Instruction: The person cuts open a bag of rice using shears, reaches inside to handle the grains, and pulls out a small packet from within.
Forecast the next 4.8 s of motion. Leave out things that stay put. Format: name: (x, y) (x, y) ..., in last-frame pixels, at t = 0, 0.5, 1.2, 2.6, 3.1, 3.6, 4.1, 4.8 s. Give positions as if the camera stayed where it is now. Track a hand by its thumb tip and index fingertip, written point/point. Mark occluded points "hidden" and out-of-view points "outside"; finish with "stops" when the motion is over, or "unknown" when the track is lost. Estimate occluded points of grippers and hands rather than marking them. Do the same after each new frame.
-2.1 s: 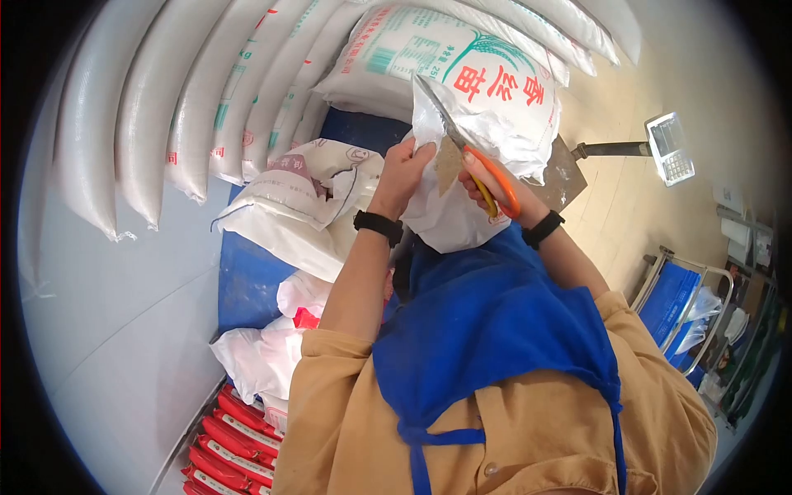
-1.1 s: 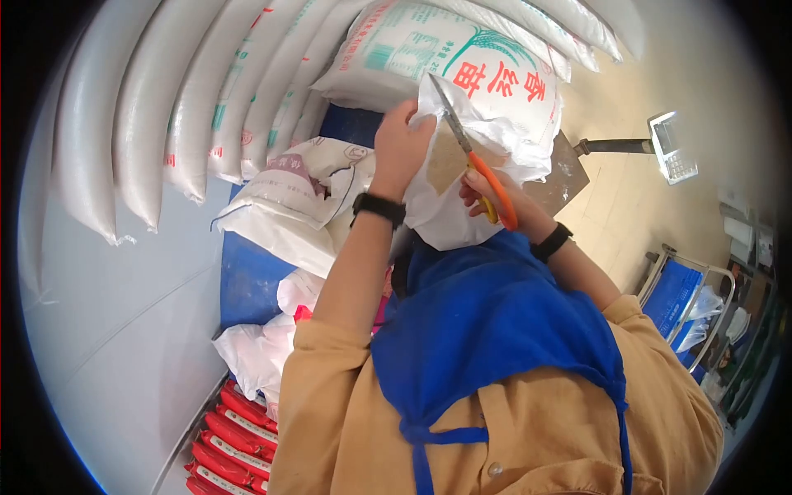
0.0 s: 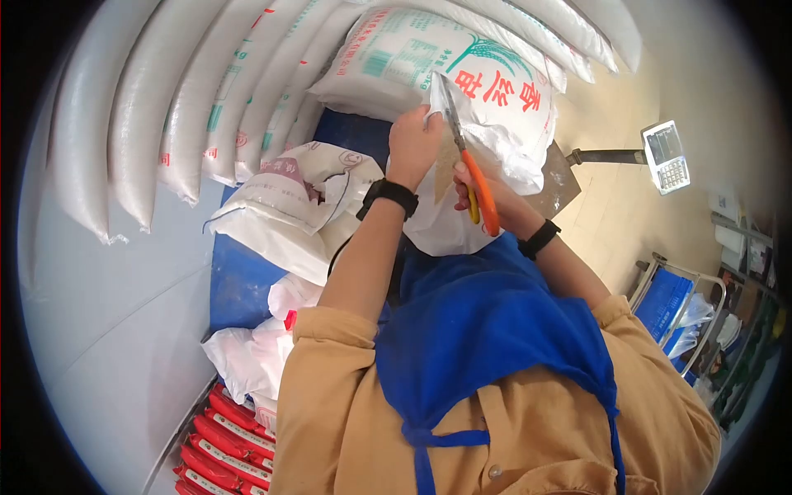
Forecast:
orange and yellow handled shears: (464, 153) (470, 154) (596, 109) (512, 70) stops
open white woven rice sack: (453, 181) (440, 176) (440, 169) (468, 167) (496, 170) (500, 231) (500, 211) (493, 175)
left hand: (438, 113)/(431, 114) (420, 130)/(416, 130) (361, 119)/(358, 101) (418, 108)/(419, 113) (401, 234)/(406, 234) (440, 239)/(450, 244) (455, 168)/(458, 178) (438, 163)/(443, 174)
right hand: (457, 164)/(457, 183) (477, 158)/(468, 165) (584, 127)/(579, 129) (471, 99)/(463, 92) (503, 107)/(500, 103) (470, 148)/(459, 139) (479, 166)/(469, 159) (446, 143)/(439, 140)

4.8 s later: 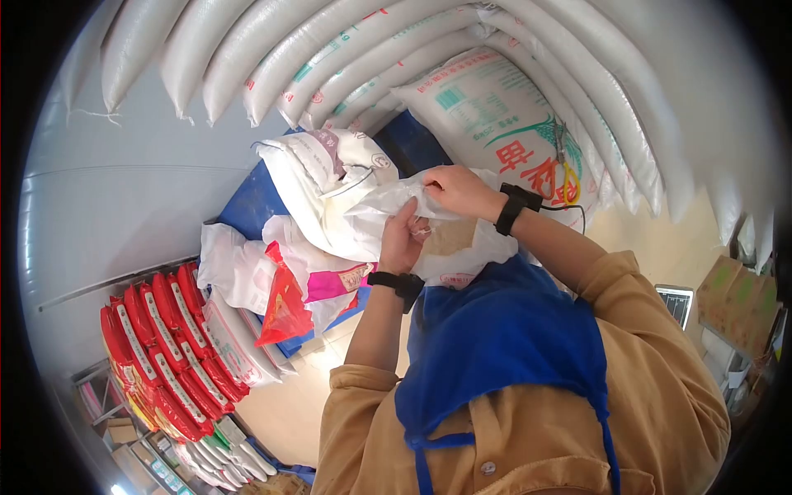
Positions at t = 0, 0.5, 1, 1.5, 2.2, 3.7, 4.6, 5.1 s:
white string scraps: (421, 231) (421, 233) (425, 237) (435, 237) (447, 267) (418, 274) (349, 306) (325, 316)
left hand: (413, 199)/(411, 210) (418, 200)/(412, 216) (423, 202)/(420, 214) (445, 206)/(444, 212) (445, 275)/(455, 271) (414, 292)/(420, 294) (415, 355)/(421, 360) (329, 315)/(339, 323)
right hand: (430, 189)/(429, 184) (435, 176)/(433, 179) (447, 180)/(450, 179) (452, 182)/(452, 169) (469, 130)/(477, 129) (438, 292)/(433, 286) (409, 202)/(406, 210) (400, 202)/(396, 201)

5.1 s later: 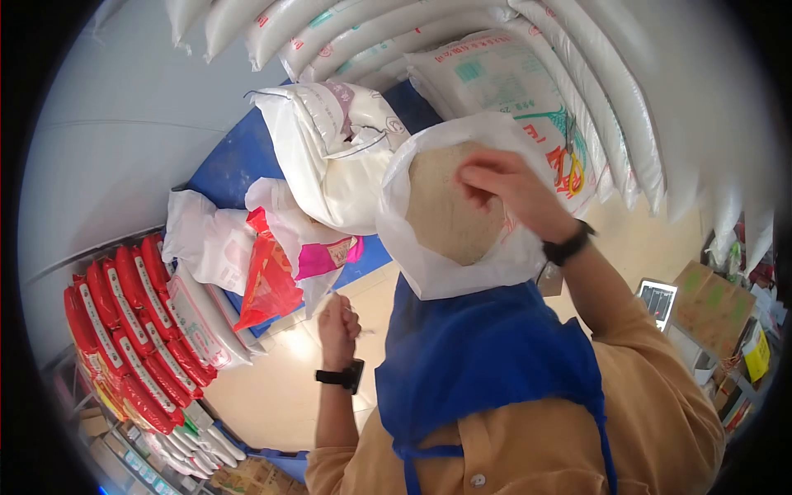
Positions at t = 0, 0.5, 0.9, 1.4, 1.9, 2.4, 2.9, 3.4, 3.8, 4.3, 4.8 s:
open white woven rice sack: (460, 205) (465, 217) (470, 222) (471, 221) (472, 222) (470, 222) (472, 223) (476, 219) (483, 217) (479, 216) (467, 206)
white string scraps: (334, 297) (374, 276) (410, 258) (455, 233) (456, 234) (455, 232) (453, 233) (462, 235) (471, 232) (458, 224) (345, 165)
left hand: (339, 296)/(350, 305) (433, 193)/(441, 196) (442, 207)/(436, 220) (455, 216)/(448, 227) (454, 221)/(449, 230) (453, 218)/(448, 225) (450, 218)/(448, 227) (460, 220)/(451, 231) (471, 218)/(461, 231) (456, 208)/(448, 220) (340, 145)/(350, 132)
right hand: (469, 166)/(459, 164) (464, 189)/(445, 184) (482, 183)/(472, 176) (464, 198)/(462, 194) (466, 193)/(465, 191) (458, 194)/(457, 192) (458, 191)/(456, 190) (478, 187)/(475, 188) (489, 193)/(488, 196) (500, 179)/(498, 176) (475, 189)/(468, 188)

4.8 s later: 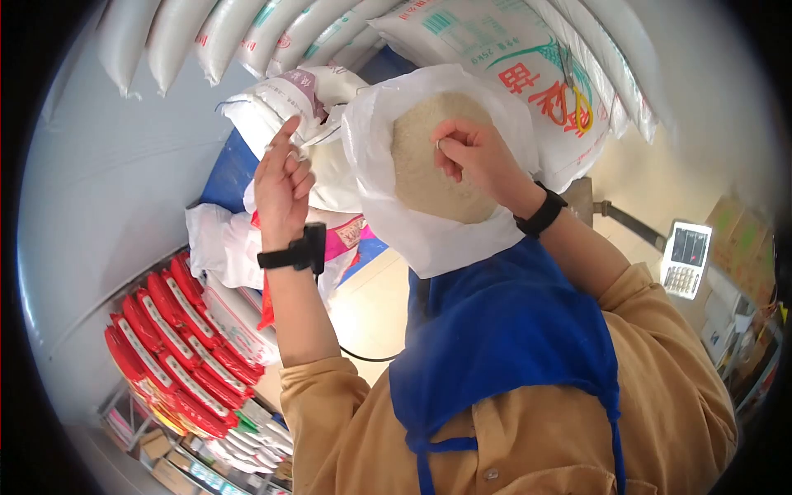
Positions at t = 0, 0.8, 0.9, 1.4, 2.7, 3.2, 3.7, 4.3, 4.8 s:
open white woven rice sack: (439, 167) (439, 167) (451, 163) (461, 174) (454, 187) (454, 187) (454, 187) (464, 203) (435, 200)
white string scraps: (297, 156) hidden hidden hidden hidden (419, 282) (418, 304) (407, 304) (397, 304)
left hand: (283, 138)/(296, 121) (379, 109)/(375, 109) (384, 109)/(370, 120) (375, 111)/(377, 129) (348, 123)/(357, 138) (420, 291)/(430, 305) (419, 299)/(422, 311) (379, 271)/(376, 281) (385, 301)/(395, 318)
right hand: (443, 146)/(434, 146) (409, 98)/(402, 100) (413, 89)/(406, 94) (414, 115)/(406, 115) (463, 197)/(462, 198) (525, 298)/(523, 293) (565, 232)/(558, 230) (557, 226)/(564, 225) (395, 343)/(385, 333)

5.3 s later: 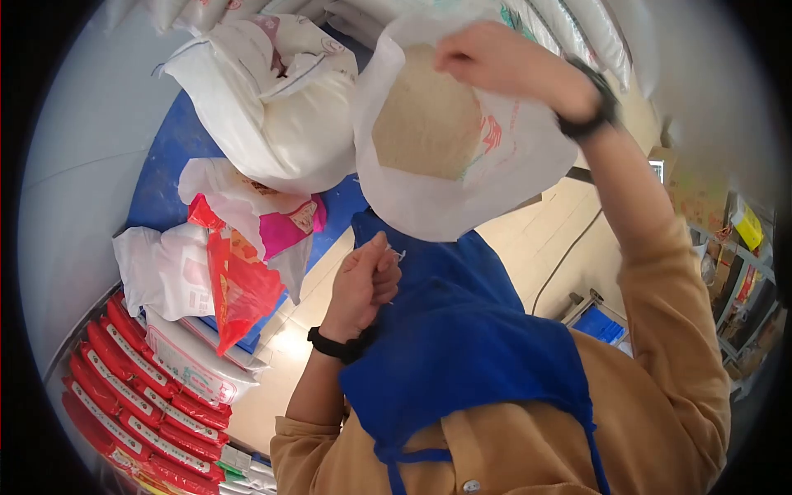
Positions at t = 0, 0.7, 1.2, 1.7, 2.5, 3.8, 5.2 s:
open white woven rice sack: (443, 126) (443, 126) (443, 126) (443, 126) (443, 126) (443, 126) (452, 111)
white string scraps: (396, 255) (378, 263) (376, 252) (370, 251) (381, 251) (388, 245) (390, 242)
left hand: (378, 233)/(376, 270) (359, 245)/(364, 279) (358, 235)/(361, 267) (353, 234)/(356, 266) (365, 231)/(366, 264) (369, 227)/(370, 256) (378, 225)/(371, 259)
right hand: (451, 71)/(442, 66) (417, 79)/(406, 71) (410, 84)/(401, 76) (408, 84)/(405, 81) (391, 119)/(387, 119) (412, 128)/(410, 125) (539, 230)/(538, 222)

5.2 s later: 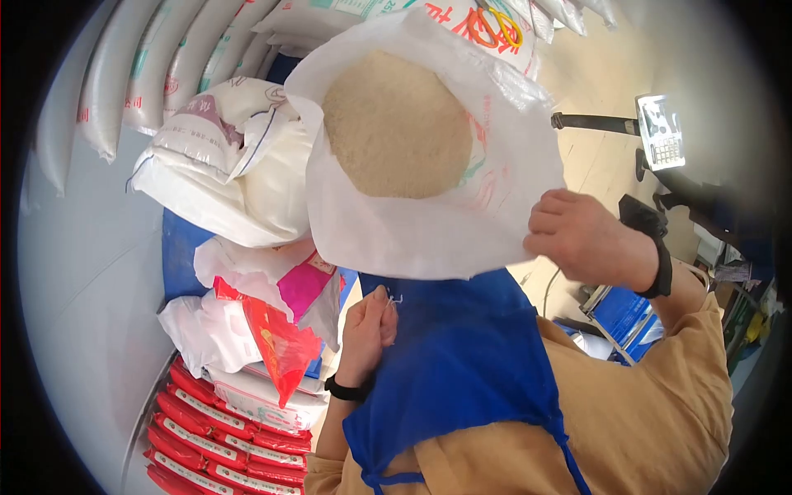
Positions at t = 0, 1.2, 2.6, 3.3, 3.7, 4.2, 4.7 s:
open white woven rice sack: (415, 144) (430, 146) (413, 163) (415, 162) (418, 162) (426, 160) (427, 158)
white string scraps: (395, 298) (365, 293) hidden hidden hidden hidden hidden
left hand: (378, 286)/(381, 320) (354, 279)/(355, 313) (409, 272)/(410, 294) (407, 276)/(408, 302) (404, 281)/(420, 283) (409, 280)/(424, 284) (410, 281)/(419, 295)
right hand: (547, 255)/(543, 250) (454, 161)/(454, 161) (408, 157)/(415, 170) (418, 144)/(425, 154) (412, 152)/(411, 162) (473, 159)/(470, 162) (473, 160)/(474, 161)

